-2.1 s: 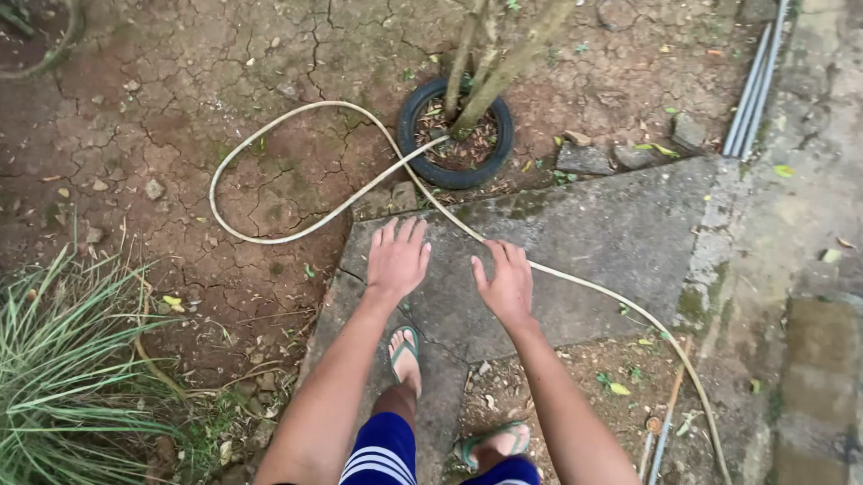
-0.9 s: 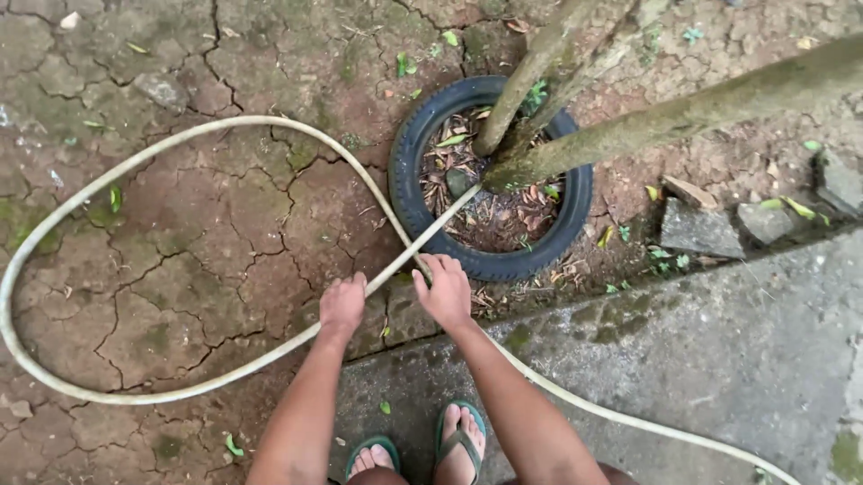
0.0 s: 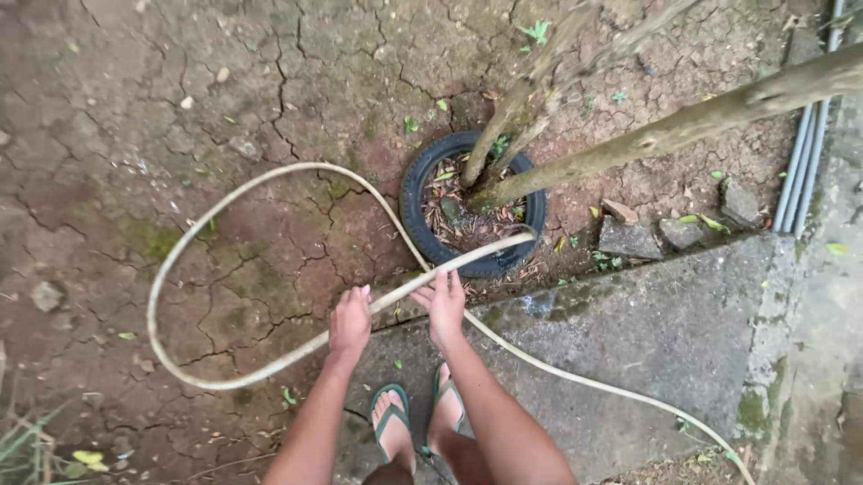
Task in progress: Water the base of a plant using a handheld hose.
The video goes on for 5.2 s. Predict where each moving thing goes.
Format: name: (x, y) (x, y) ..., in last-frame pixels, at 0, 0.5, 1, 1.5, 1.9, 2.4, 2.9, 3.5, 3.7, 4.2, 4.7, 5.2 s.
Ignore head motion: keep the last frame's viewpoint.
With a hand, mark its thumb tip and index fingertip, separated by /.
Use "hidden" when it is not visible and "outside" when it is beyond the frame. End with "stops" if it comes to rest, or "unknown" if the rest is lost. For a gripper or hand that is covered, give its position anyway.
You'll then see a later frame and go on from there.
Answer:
cream garden hose: (394, 296) (446, 317) (507, 393) (532, 394) (527, 382) (520, 405) (511, 387) (519, 400) (526, 400) (549, 409) (556, 386) (537, 395)
left hand: (365, 289)/(363, 297) (429, 353)/(431, 360) (482, 420)/(480, 407) (498, 414)/(493, 400) (496, 389)/(486, 384) (497, 428)/(486, 378) (488, 406)/(489, 355) (493, 425)/(486, 372) (504, 427)/(495, 373) (537, 457)/(525, 392) (527, 437)/(520, 376) (509, 457)/(501, 388)
right hand: (444, 271)/(437, 265) (458, 277)/(444, 275) (510, 336)/(518, 301) (532, 344)/(532, 309) (525, 339)/(552, 298) (508, 334)/(530, 291) (499, 343)/(513, 296) (503, 342)/(533, 300) (509, 340)/(535, 296) (520, 335)/(543, 288) (543, 301)/(570, 259) (523, 317)/(543, 273)

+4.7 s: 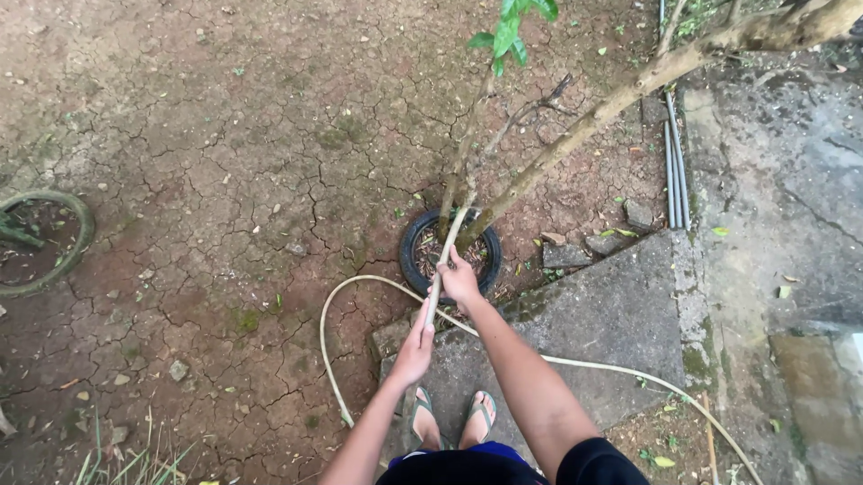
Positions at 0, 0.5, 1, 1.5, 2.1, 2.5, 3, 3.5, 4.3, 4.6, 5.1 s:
cream garden hose: (436, 291) (431, 300) (429, 301) (422, 305) (421, 304) (423, 309) (440, 318) (467, 343) (449, 331) (447, 325) (447, 309)
left hand: (431, 324)/(426, 298) (426, 338)/(420, 309) (426, 336)/(420, 307) (419, 339)/(413, 310) (417, 339)/(411, 312) (418, 341)/(414, 314) (440, 346)/(434, 321) (482, 376)/(467, 349) (459, 359)/(443, 334) (455, 352)/(442, 324) (452, 338)/(440, 315)
right hand: (438, 265)/(454, 245) (432, 277)/(443, 256) (433, 276)/(444, 255) (424, 280)/(436, 258) (423, 278)/(439, 257) (426, 288)/(441, 267) (440, 303)/(448, 282) (459, 325)/(458, 301) (446, 311)/(450, 287) (443, 306)/(447, 284) (444, 284)/(451, 263)

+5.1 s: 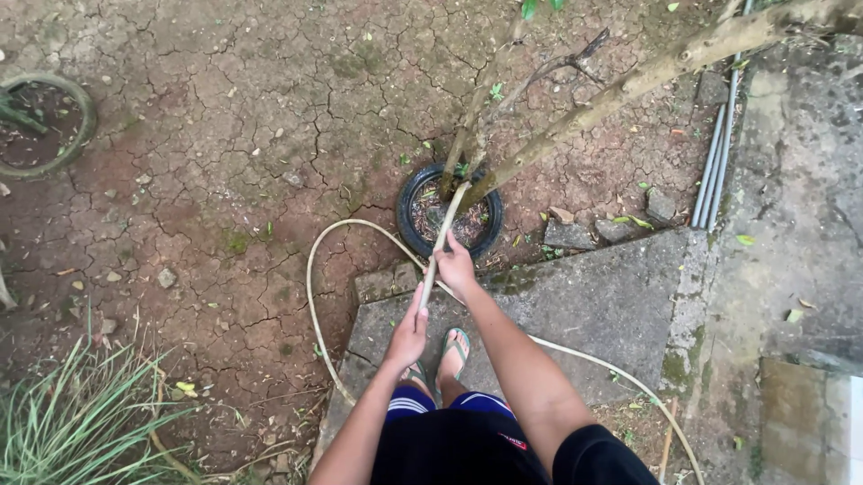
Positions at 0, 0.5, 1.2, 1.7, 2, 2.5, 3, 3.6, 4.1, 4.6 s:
cream garden hose: (430, 278) (422, 270) (401, 244) (406, 251) (407, 250) (408, 247) (420, 249) (418, 246) (431, 241) (435, 241)
left hand: (425, 310)/(420, 283) (417, 303)/(412, 275) (385, 271)/(388, 245) (389, 274)/(395, 247) (391, 275)/(397, 250) (392, 272)/(396, 246) (404, 273)/(408, 245) (403, 271)/(408, 246) (418, 266)/(424, 235) (425, 267)/(428, 234)
right hand: (434, 251)/(448, 230) (427, 242)/(438, 222) (412, 221)/(429, 204) (422, 227)/(439, 211) (422, 226)/(439, 209) (420, 225)/(436, 208) (434, 225)/(452, 209) (433, 222)/(449, 207) (442, 218)/(459, 204) (444, 218)/(462, 199)

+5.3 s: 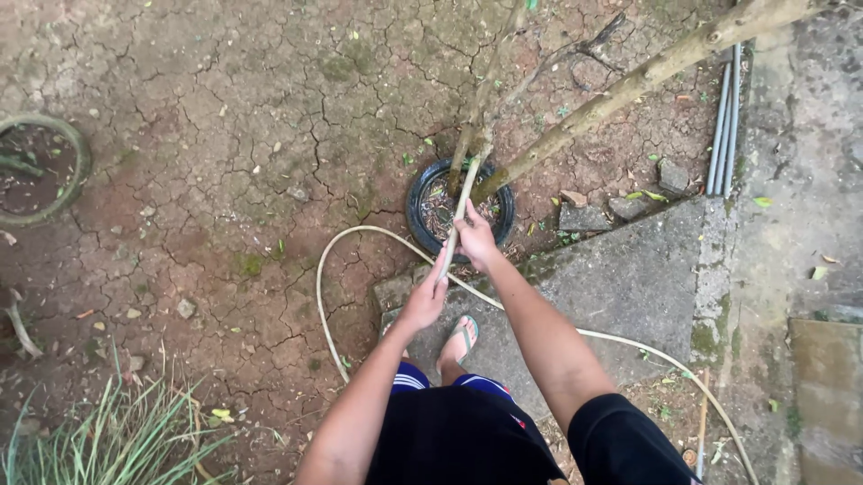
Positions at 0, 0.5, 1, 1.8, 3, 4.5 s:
cream garden hose: (450, 248) (439, 259) (431, 262) (434, 257) (434, 256) (424, 252)
left hand: (446, 279)/(443, 248) (428, 292)/(431, 258) (418, 297)/(417, 262) (426, 294)/(427, 261) (432, 290)/(426, 257) (416, 287)/(413, 253)
right hand: (456, 220)/(468, 198) (447, 233)/(462, 211) (441, 236)/(457, 214) (438, 232)/(454, 209) (434, 226)/(447, 203) (431, 226)/(447, 204)

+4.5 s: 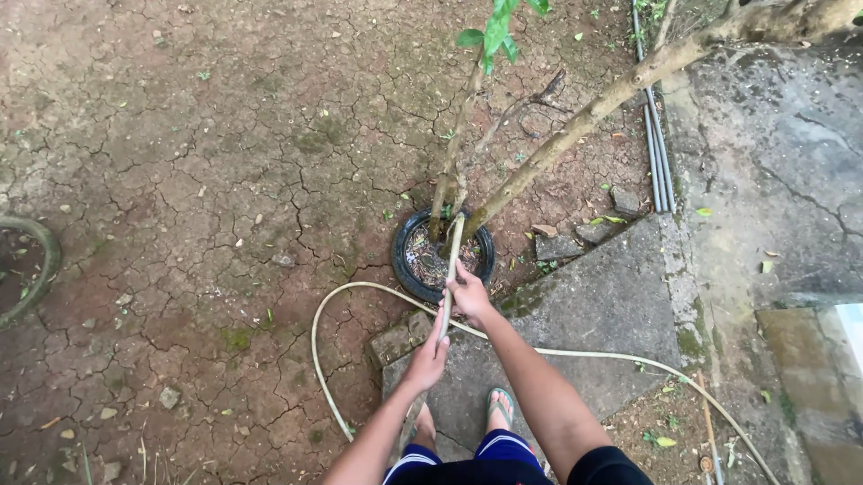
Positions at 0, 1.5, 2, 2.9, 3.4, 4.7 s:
cream garden hose: (446, 304) (473, 292) (473, 296) (484, 294) (494, 298) (480, 296)
left hand: (448, 338)/(440, 306) (483, 318)/(468, 290) (485, 322)/(468, 294) (495, 324)/(478, 296) (514, 329)/(494, 302) (497, 326)/(478, 299)
right hand: (448, 281)/(456, 259) (467, 276)/(469, 247) (465, 275)/(465, 248) (475, 277)/(473, 253) (484, 283)/(476, 260) (468, 277)/(465, 253)

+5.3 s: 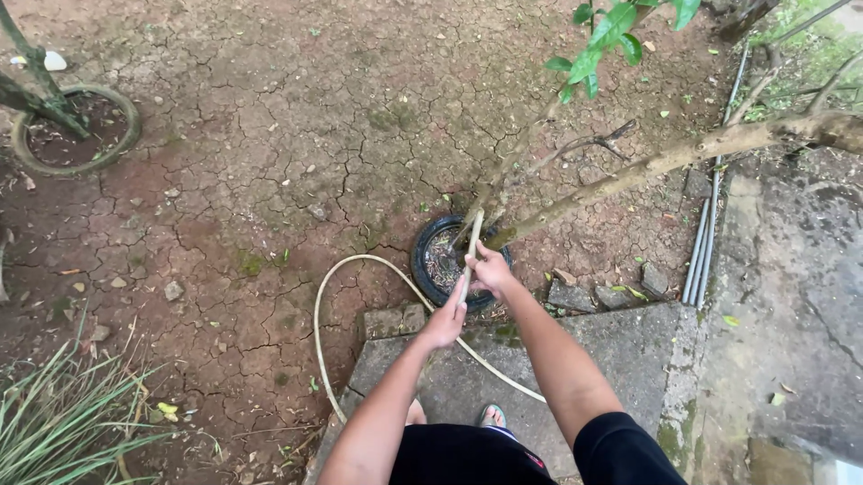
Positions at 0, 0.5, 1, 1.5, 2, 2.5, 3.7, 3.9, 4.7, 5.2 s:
cream garden hose: (467, 276) (465, 269) (468, 267) (470, 265) (477, 279) (483, 284) (475, 282) (465, 280) (446, 280) (449, 284)
left hand: (466, 304)/(462, 274) (463, 295)/(460, 266) (467, 292)/(464, 264) (472, 292)/(468, 263) (481, 308)/(475, 278) (490, 311)/(483, 281) (479, 310)/(474, 281) (467, 306)/(463, 277) (444, 306)/(442, 278) (447, 311)/(445, 282)
right hand: (465, 258)/(474, 239) (464, 249)/(475, 232) (468, 246)/(478, 230) (468, 248)/(476, 231) (473, 261)/(478, 243) (481, 263)/(482, 245) (474, 265)/(482, 248) (465, 264)/(473, 247) (447, 262)/(459, 246) (450, 266)/(462, 249)

